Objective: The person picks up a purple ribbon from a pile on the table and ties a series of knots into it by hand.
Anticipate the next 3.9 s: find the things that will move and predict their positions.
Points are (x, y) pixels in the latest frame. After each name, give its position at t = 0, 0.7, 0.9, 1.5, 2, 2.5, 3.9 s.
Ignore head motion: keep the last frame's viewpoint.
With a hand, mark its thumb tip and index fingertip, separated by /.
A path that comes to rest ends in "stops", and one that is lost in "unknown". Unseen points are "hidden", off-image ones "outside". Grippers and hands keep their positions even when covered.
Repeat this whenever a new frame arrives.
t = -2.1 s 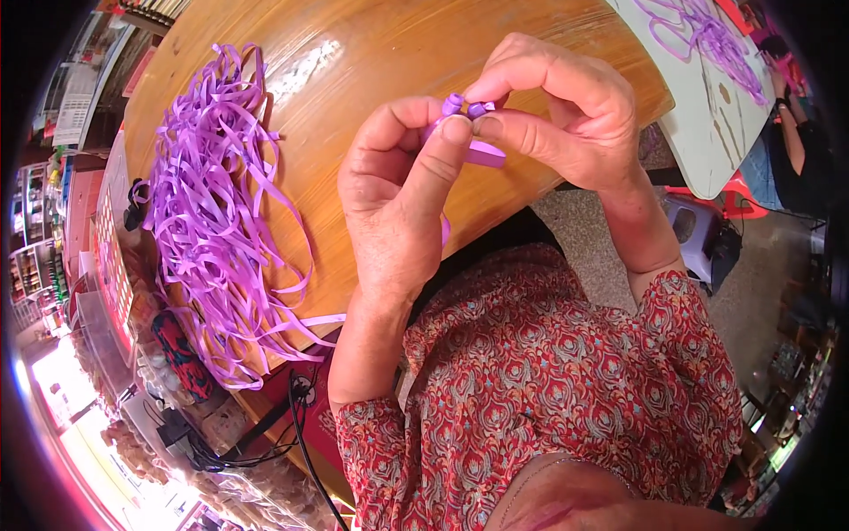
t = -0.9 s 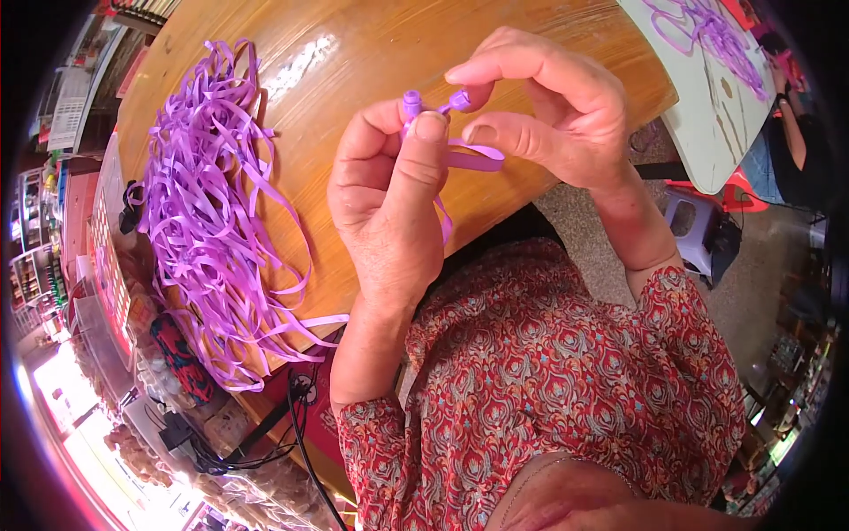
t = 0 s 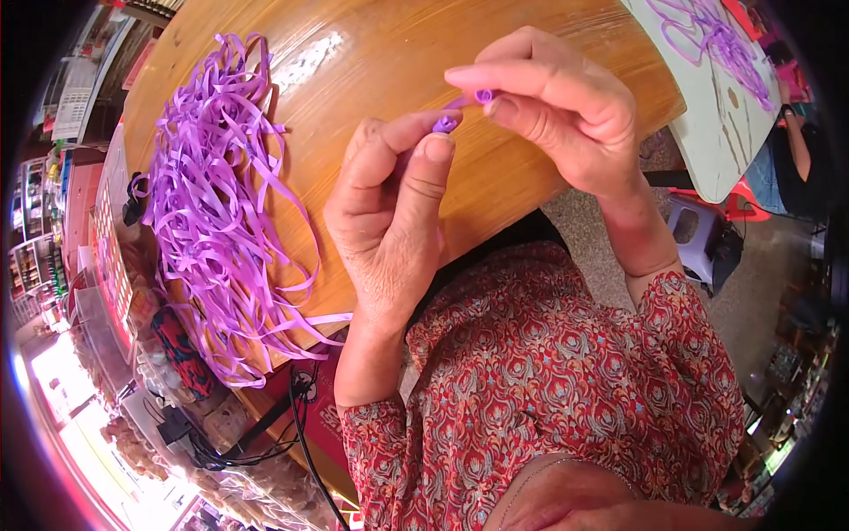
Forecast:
purple ribbon: (462, 104) (467, 130) (471, 132) (472, 135) (473, 132) (468, 136) (453, 138)
left hand: (445, 142)/(442, 117) (458, 150)/(447, 124) (461, 150)/(452, 125) (465, 151)/(459, 128) (476, 159)/(471, 141) (508, 208)/(503, 194) (457, 161)/(491, 175)
right hand: (493, 103)/(462, 73) (498, 132)/(484, 106) (494, 145)/(486, 114) (495, 147)/(490, 127) (506, 159)/(503, 138) (535, 210)/(536, 191) (517, 177)/(497, 143)

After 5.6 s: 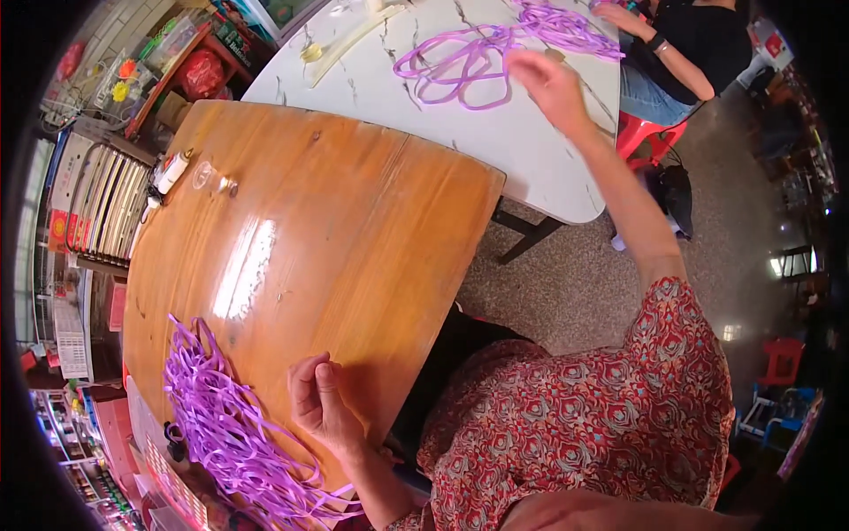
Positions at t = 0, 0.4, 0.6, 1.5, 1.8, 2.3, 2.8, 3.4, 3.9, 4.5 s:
purple ribbon: hidden hidden hidden (235, 499) (289, 441) (328, 407) (315, 373) (316, 349) (341, 375) (333, 358)
left hand: (325, 366)/(327, 361) (324, 396)/(320, 394) (306, 447)/(301, 448) (212, 473)/(203, 477) (339, 423)/(328, 420) (236, 442)/(234, 434) (230, 429)/(205, 434) (304, 373)/(303, 375) (322, 343)/(324, 324) (319, 346)/(331, 333)
right hand: (512, 70)/(507, 61) (382, 299)/(369, 302) (348, 339)/(337, 345) (334, 325)/(325, 327) (301, 419)/(276, 390) (351, 336)/(344, 329) (347, 311)/(332, 305) (350, 314)/(334, 310) (330, 334)/(313, 335) (345, 329)/(324, 332)

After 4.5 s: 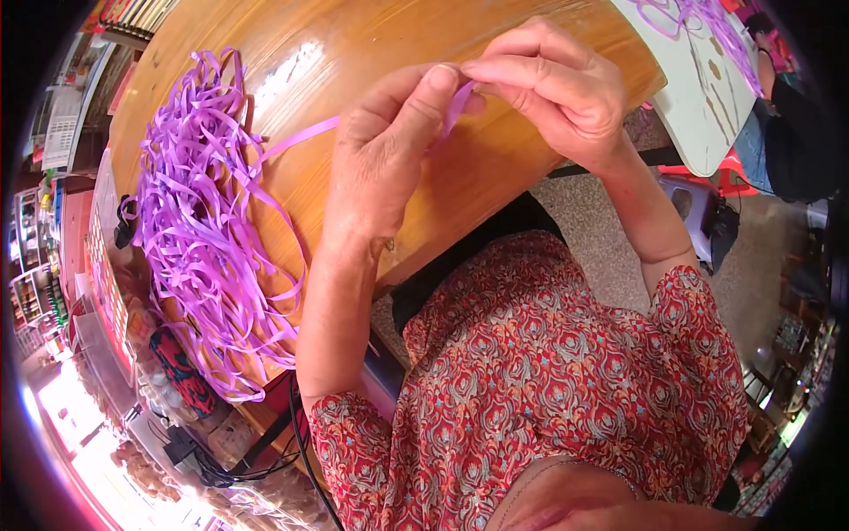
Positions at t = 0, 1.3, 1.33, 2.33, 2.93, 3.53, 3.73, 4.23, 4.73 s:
purple ribbon: (454, 109) (408, 113) (408, 113) (405, 112) (420, 115) (400, 113) (392, 113) stops
left hand: (453, 79)/(465, 81) (444, 101)/(436, 101) (444, 101)/(436, 102) (381, 75)/(374, 84) (406, 85)/(397, 89) (368, 74)/(366, 79) (360, 70)/(360, 74) (362, 67)/(359, 72) (371, 69)/(361, 70)
right hand: (495, 82)/(476, 64) (489, 95)/(473, 86) (489, 98)/(475, 90) outside outside outside outside (407, 63)/(379, 47) (428, 63)/(415, 58)

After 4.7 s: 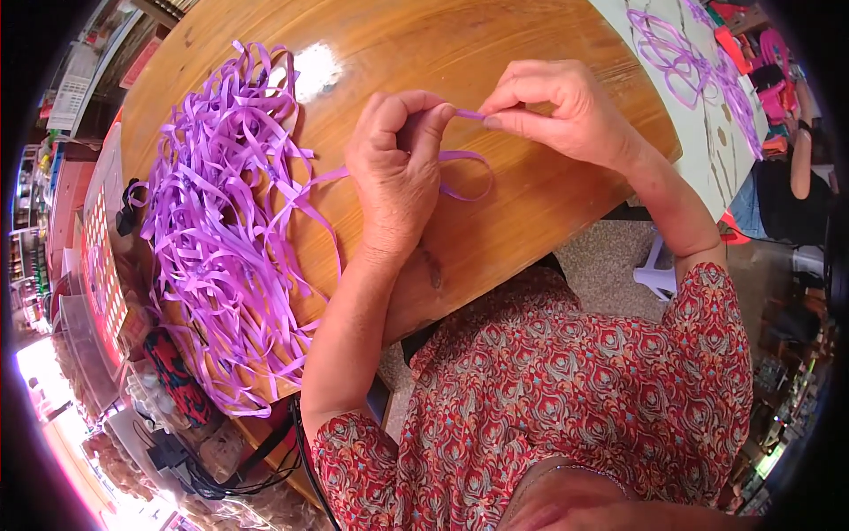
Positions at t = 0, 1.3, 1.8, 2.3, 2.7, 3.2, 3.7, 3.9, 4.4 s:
purple ribbon: (462, 155) (475, 158) (479, 155) (480, 157) (476, 147) (467, 150) (475, 148) stops
left hand: (445, 110)/(436, 109) (460, 105)/(456, 103) (460, 107)/(454, 104) (455, 112)/(461, 105) (452, 114)/(453, 106) (446, 112)/(444, 111) (450, 111)/(444, 105) (456, 111)/(452, 103) (442, 117)/(443, 103)
right hand: (502, 119)/(492, 112) (468, 112)/(472, 96) (477, 112)/(485, 96) (490, 124)/(462, 87) (477, 105)/(471, 87) (484, 94)/(474, 76) (485, 107)/(481, 96) (479, 94)/(472, 98) (479, 99)/(466, 90)

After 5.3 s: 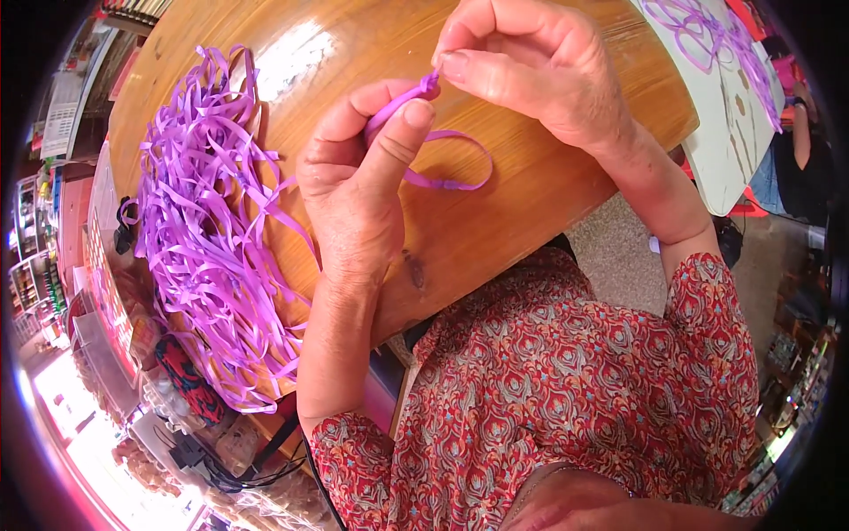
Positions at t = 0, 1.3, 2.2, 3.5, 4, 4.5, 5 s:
purple ribbon: (444, 134) (435, 132) (431, 138) (513, 82) (463, 125) (503, 106) (497, 114)
left hand: (415, 107)/(411, 79) (389, 103)/(398, 96) (333, 101)/(364, 98) (500, 104)/(495, 78) (410, 110)/(389, 55) (480, 114)/(479, 108) (475, 115)/(477, 115)
right hand: (466, 89)/(459, 84) (461, 60)/(458, 47) (434, 108)/(411, 63) (549, 86)/(526, 60) (526, 107)/(503, 95) (539, 94)/(526, 62) (537, 126)/(518, 86)

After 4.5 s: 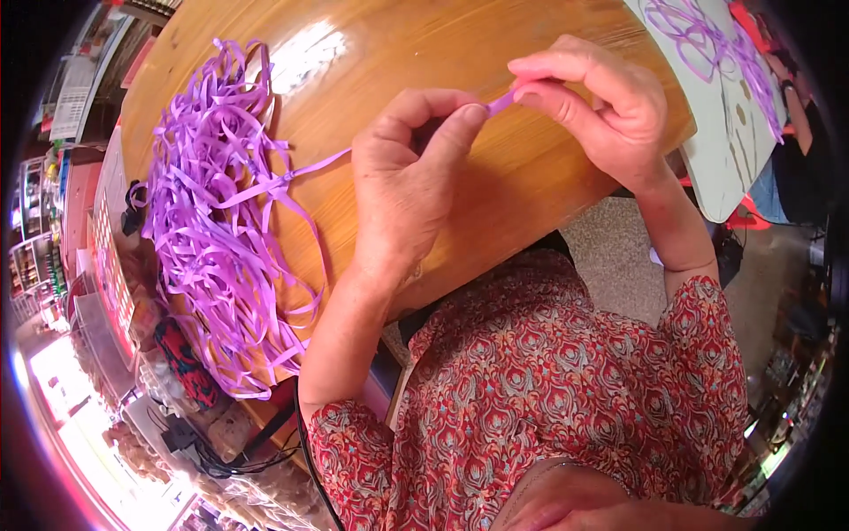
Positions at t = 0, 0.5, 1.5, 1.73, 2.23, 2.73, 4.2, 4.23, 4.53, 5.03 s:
purple ribbon: (497, 105) (492, 112) (463, 155) (479, 155) (473, 155) (490, 158) (469, 151) stops
left hand: (476, 111)/(476, 106) (472, 113)/(474, 113) (470, 110)/(459, 105) (476, 104)/(468, 97) (470, 108)/(464, 97) (477, 101)/(474, 97) (447, 94)/(441, 90) (449, 96)/(443, 91) (444, 98)/(443, 88) (426, 100)/(429, 93)
right hand: (531, 94)/(519, 64) (530, 124)/(511, 86) (532, 137)/(523, 126) (516, 127)/(494, 111) (496, 105)/(476, 86) (508, 106)/(501, 60) (490, 93)/(493, 71) (481, 90)/(484, 69) (473, 92)/(457, 85) (467, 91)/(460, 79)

